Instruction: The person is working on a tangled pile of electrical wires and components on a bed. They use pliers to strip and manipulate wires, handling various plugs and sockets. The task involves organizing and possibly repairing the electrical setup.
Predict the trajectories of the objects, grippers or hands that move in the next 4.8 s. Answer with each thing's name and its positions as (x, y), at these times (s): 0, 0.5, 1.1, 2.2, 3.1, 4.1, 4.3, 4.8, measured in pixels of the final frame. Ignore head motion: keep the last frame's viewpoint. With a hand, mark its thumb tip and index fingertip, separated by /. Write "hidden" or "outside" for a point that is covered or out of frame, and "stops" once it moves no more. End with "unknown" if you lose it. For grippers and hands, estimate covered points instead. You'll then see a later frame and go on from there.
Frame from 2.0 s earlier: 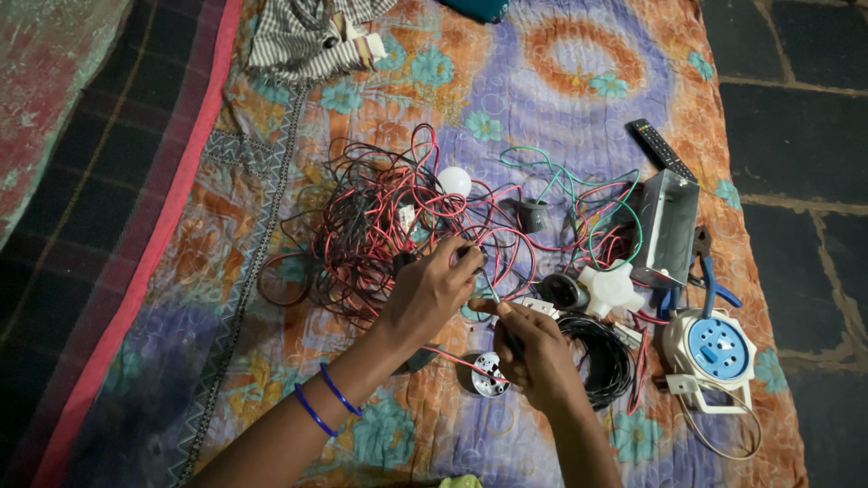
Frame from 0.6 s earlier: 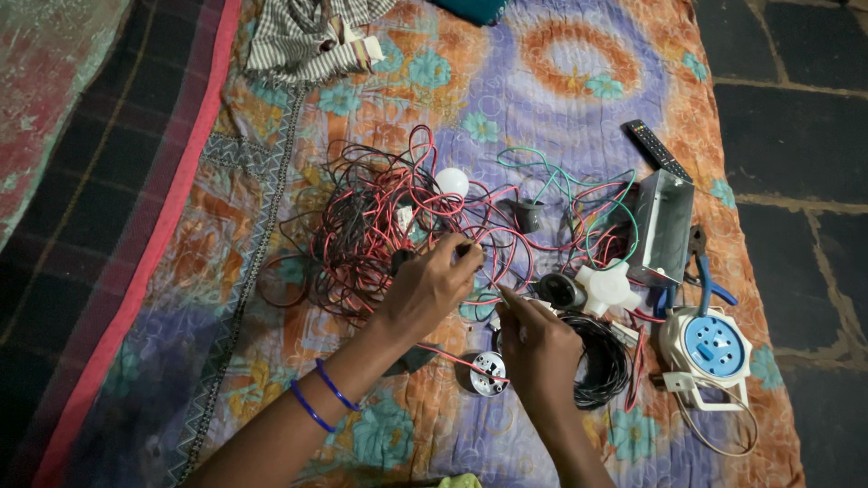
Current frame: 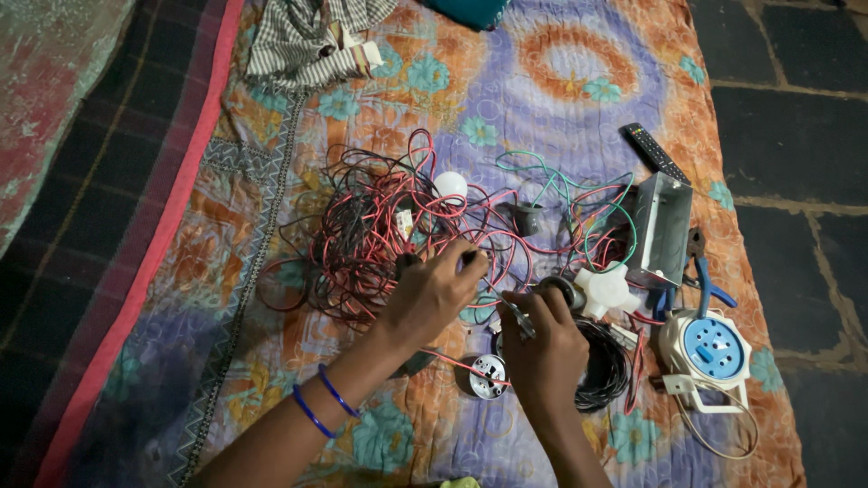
tester screwdriver: (515, 314) (504, 301) (509, 302) (512, 297) (511, 298) (531, 284) (522, 275) (516, 265)
right hand: (500, 305)/(508, 296) (504, 306)/(507, 304) (507, 302)/(506, 304) (509, 295)/(513, 293) (510, 293)/(515, 289) (500, 284)/(507, 284) (492, 264)/(495, 265) (488, 267)/(487, 256)

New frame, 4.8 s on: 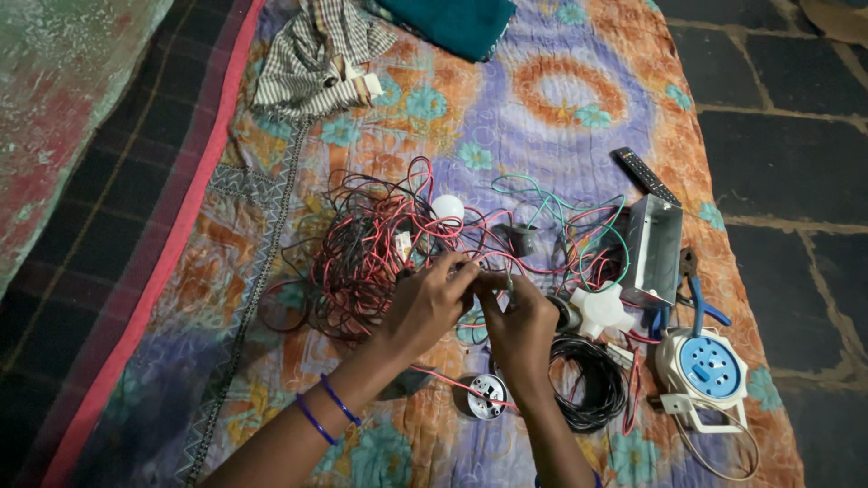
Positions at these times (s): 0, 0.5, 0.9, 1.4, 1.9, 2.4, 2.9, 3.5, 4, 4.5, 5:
tester screwdriver: (510, 285) (524, 284) (509, 311) (478, 343) (513, 281) (518, 273) (522, 265) (515, 273) (502, 271) (499, 267) (514, 257)
black bulb holder core: (464, 268) (474, 278) (452, 276) (453, 267) (469, 266) (482, 254) (483, 257) (475, 260) (467, 250) (471, 254) (478, 256)
left hand: (464, 299)/(476, 267) (467, 303)/(476, 265) (460, 288)/(454, 262) (454, 283)/(454, 254) (467, 284)/(459, 252) (465, 267)/(466, 261) (464, 274)/(470, 264) (484, 279)/(466, 250) (480, 262)/(464, 243) (486, 265)/(471, 246) (488, 269)/(475, 241)
right hand: (483, 287)/(482, 276) (484, 285)/(492, 277) (487, 330)/(489, 316) (472, 353)/(478, 332) (477, 279)/(474, 252) (495, 256)/(487, 255) (503, 252)/(499, 268) (500, 264)/(489, 277) (509, 289)/(504, 263) (510, 283)/(504, 256) (523, 266)/(513, 256)

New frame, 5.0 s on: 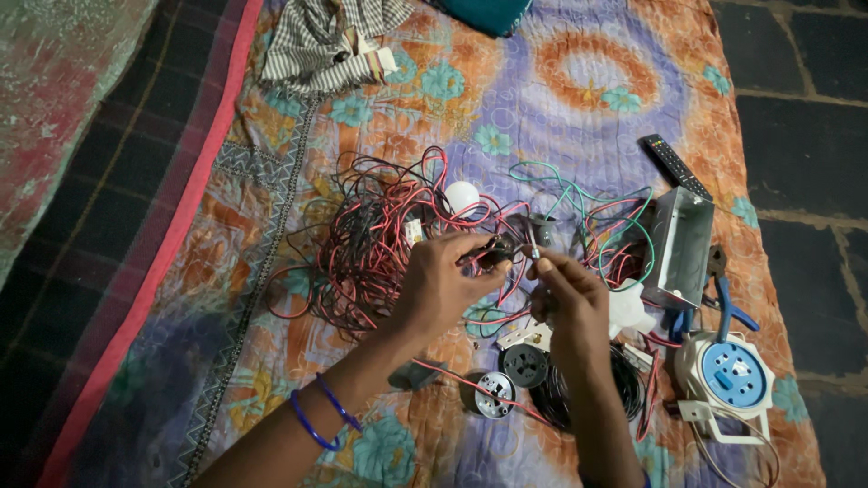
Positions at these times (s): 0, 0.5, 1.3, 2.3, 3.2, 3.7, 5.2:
tester screwdriver: (534, 252) (549, 248) (560, 243) (561, 245) (565, 259) (590, 290) (560, 236)
black bulb holder core: (496, 251) (498, 245) (504, 241) (510, 234) (523, 235) (582, 256) (497, 218)
left hand: (507, 265)/(494, 235) (502, 263)/(490, 230) (492, 264)/(494, 232) (493, 260)/(494, 218) (491, 247)/(499, 231) (462, 261)/(464, 258) (496, 228)/(506, 210)
right hand: (544, 263)/(533, 251) (516, 249)/(520, 229) (526, 233)/(529, 226) (525, 238)/(527, 229) (532, 252)/(526, 234) (606, 263)/(580, 257) (522, 231)/(519, 230)

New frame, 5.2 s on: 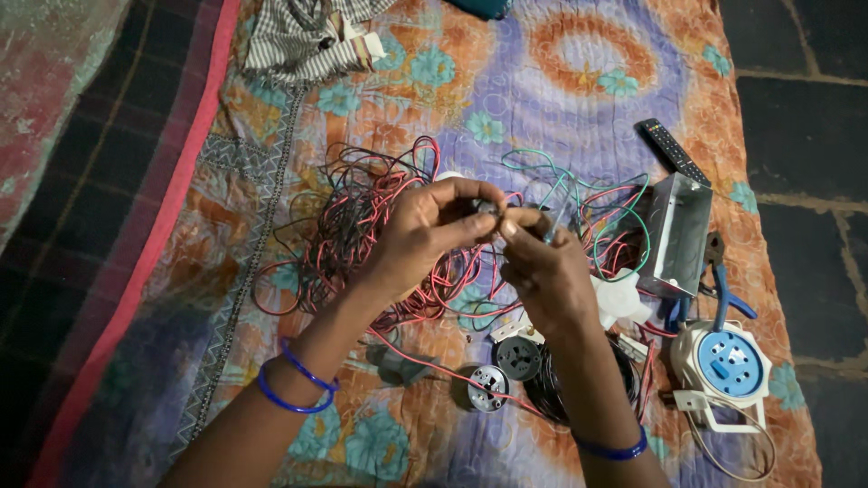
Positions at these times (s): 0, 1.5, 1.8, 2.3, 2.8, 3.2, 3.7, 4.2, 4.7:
tester screwdriver: (553, 228) (484, 210) (556, 138) (548, 238) (490, 195) (545, 229) stops
black bulb holder core: (488, 211) (441, 252) hidden hidden hidden (438, 252) hidden hidden hidden
grey metal switch box: (675, 235) (675, 235) (675, 235) (675, 235) (675, 235) (675, 235) (677, 234) (734, 206) (456, 294)
tangled bundle of red and black wire: (380, 230) (380, 230) (380, 230) (382, 231) (374, 188) (374, 202) stops
short red and black wire: hidden (474, 158) (526, 119) (568, 133) stops
left hand: (487, 221)/(497, 203) (451, 271)/(441, 251) (455, 298)/(456, 292) (456, 319)/(458, 279) (412, 217)/(410, 207) (452, 268)/(456, 233) (437, 339)/(434, 325) (409, 367)/(405, 345) (397, 401)/(368, 384)
right hand: (515, 223)/(512, 223) (456, 209)/(456, 211) (528, 145)/(524, 151) (527, 262)/(540, 241) (481, 214)/(492, 197) (520, 231)/(533, 217) (664, 297)/(670, 285) (795, 220)/(789, 212) (530, 246)/(524, 255)

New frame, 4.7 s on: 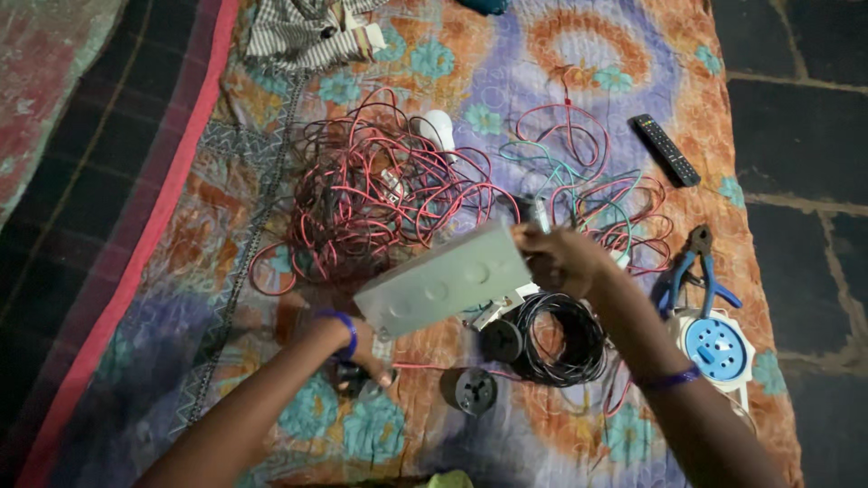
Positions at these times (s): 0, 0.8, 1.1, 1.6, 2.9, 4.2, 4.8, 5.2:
tester screwdriver: (540, 217) (501, 205) (497, 215) (491, 233) (570, 226) (797, 142) (808, 163) (835, 142)
black bulb holder core: hidden hidden hidden (429, 263) (456, 254) stops
grey metal switch box: (445, 281) (430, 279) (407, 284) (456, 253) (485, 245) stops
green wire: (576, 190) (576, 190) (576, 190) (576, 190) (578, 185) (659, 173) (657, 177) (684, 164)
grey bulb holder: (525, 207) (525, 207) (525, 207) (525, 207) (525, 207) (564, 226) (545, 207) (526, 209)
left hand: (384, 385)/(357, 369) (385, 320)/(373, 280) (412, 298)/(390, 293) (431, 223)/(434, 254) (459, 273)/(460, 243) (570, 235)/(556, 194) (540, 142)/(539, 149) (532, 161)/(533, 156)
right hand: (519, 236)/(513, 245) (488, 224)/(500, 190) (454, 301)/(425, 250) (470, 267)/(471, 221) (550, 232)/(560, 219) (731, 143)/(732, 142) (805, 171)/(812, 179) (776, 144)/(753, 144)

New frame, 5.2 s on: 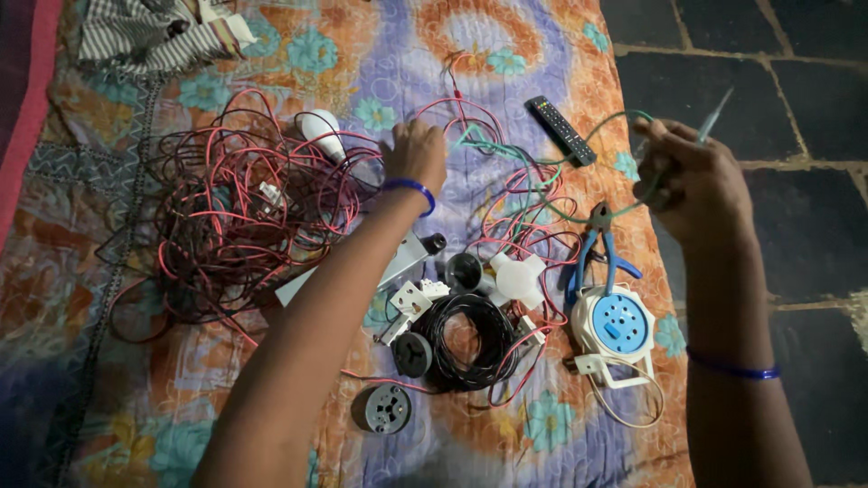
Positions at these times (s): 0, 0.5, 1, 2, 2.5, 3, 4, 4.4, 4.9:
tester screwdriver: (711, 122) (719, 92) (662, 114) (566, 152) (477, 254) (553, 267) (507, 219) (476, 186) (472, 241)
green wire: (576, 152) (546, 128) (493, 137) (493, 106) (394, 240) (398, 207) (457, 307) (451, 315) (441, 333)
grey bulb holder: (435, 203) (410, 208) hidden hidden hidden hidden hidden hidden hidden
black bulb holder cap: (433, 244) (433, 244) (433, 244) (433, 244) (433, 244) (433, 244) (410, 216) (392, 195) (356, 232)
left hand: (434, 151)/(435, 145) (527, 182)/(530, 187) (475, 108)/(486, 116) (417, 107)/(432, 90) (285, 116)/(294, 119) (181, 89)/(199, 116) (414, 260)/(417, 252) (403, 255)/(387, 204) (374, 254)/(363, 208)
right hand: (659, 126)/(639, 127) (653, 98)/(635, 98) (622, 229)/(623, 218) (523, 166)/(520, 147) (451, 275)/(453, 272) (550, 280)/(541, 281) (442, 244)/(447, 234) (420, 212)/(418, 189) (417, 263)/(410, 238)

